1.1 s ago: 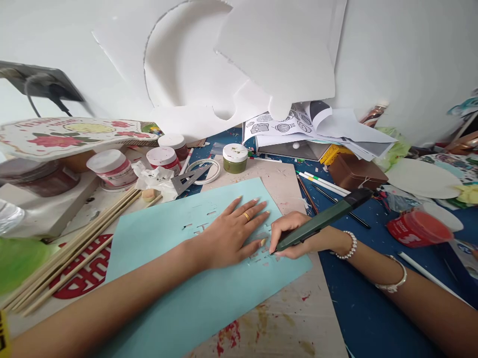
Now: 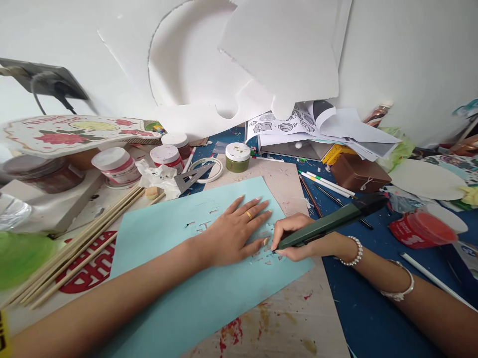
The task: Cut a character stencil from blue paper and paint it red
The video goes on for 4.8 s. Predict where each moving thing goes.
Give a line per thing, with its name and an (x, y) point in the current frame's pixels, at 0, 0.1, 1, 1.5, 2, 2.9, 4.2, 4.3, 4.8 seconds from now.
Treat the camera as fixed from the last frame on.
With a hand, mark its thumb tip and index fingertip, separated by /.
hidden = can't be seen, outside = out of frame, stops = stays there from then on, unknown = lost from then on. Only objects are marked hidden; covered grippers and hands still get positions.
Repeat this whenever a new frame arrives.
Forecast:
dark green utility knife: (327, 225) (328, 226) (330, 226) (330, 227) (332, 227) (347, 243) stops

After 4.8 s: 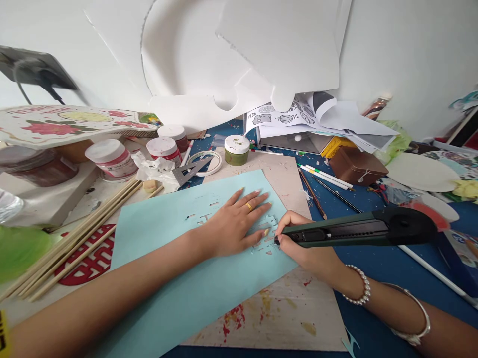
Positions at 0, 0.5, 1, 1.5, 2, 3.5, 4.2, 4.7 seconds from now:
dark green utility knife: (347, 231) (348, 231) (347, 232) (346, 229) (326, 214) (323, 217) (328, 216) (330, 219)

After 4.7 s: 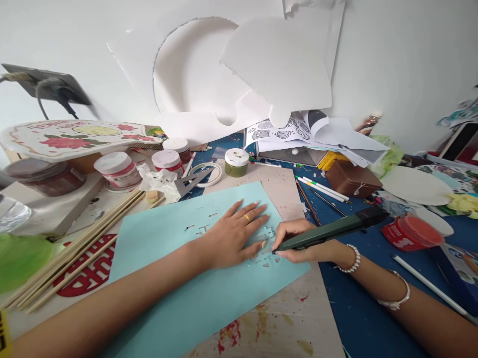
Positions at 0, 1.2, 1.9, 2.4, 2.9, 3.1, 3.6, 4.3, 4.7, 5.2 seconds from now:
dark green utility knife: (327, 232) (340, 238) (339, 237) (329, 232) stops

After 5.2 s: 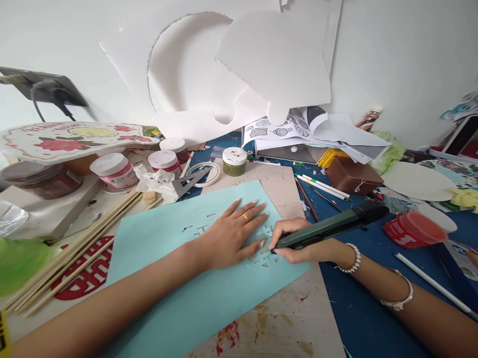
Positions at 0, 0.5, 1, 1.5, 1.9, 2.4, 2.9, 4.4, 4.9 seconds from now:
dark green utility knife: (326, 229) (327, 231) (341, 228) (337, 238) (336, 236) (334, 233) (336, 233) (345, 241) (343, 239)
right hand: (280, 251)/(271, 251) (280, 254)/(271, 254) (280, 243)/(274, 235) (280, 251)/(276, 252) (282, 251)/(275, 254) (285, 250)/(277, 253) (283, 250)/(277, 253) (281, 247)/(279, 246) (281, 247)/(279, 248)

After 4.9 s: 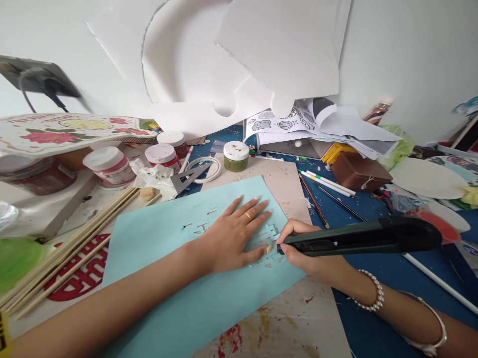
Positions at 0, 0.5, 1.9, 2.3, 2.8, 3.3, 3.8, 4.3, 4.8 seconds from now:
dark green utility knife: (351, 240) (340, 231) (340, 229) (340, 230) (338, 230) (337, 229) (336, 231) (345, 241) (347, 244)

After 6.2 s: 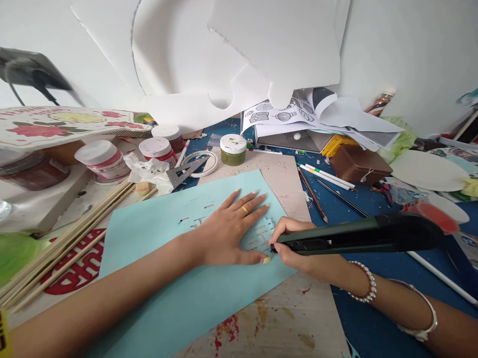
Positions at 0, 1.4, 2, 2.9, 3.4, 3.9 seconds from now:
dark green utility knife: (347, 239) (350, 240) (356, 244) stops

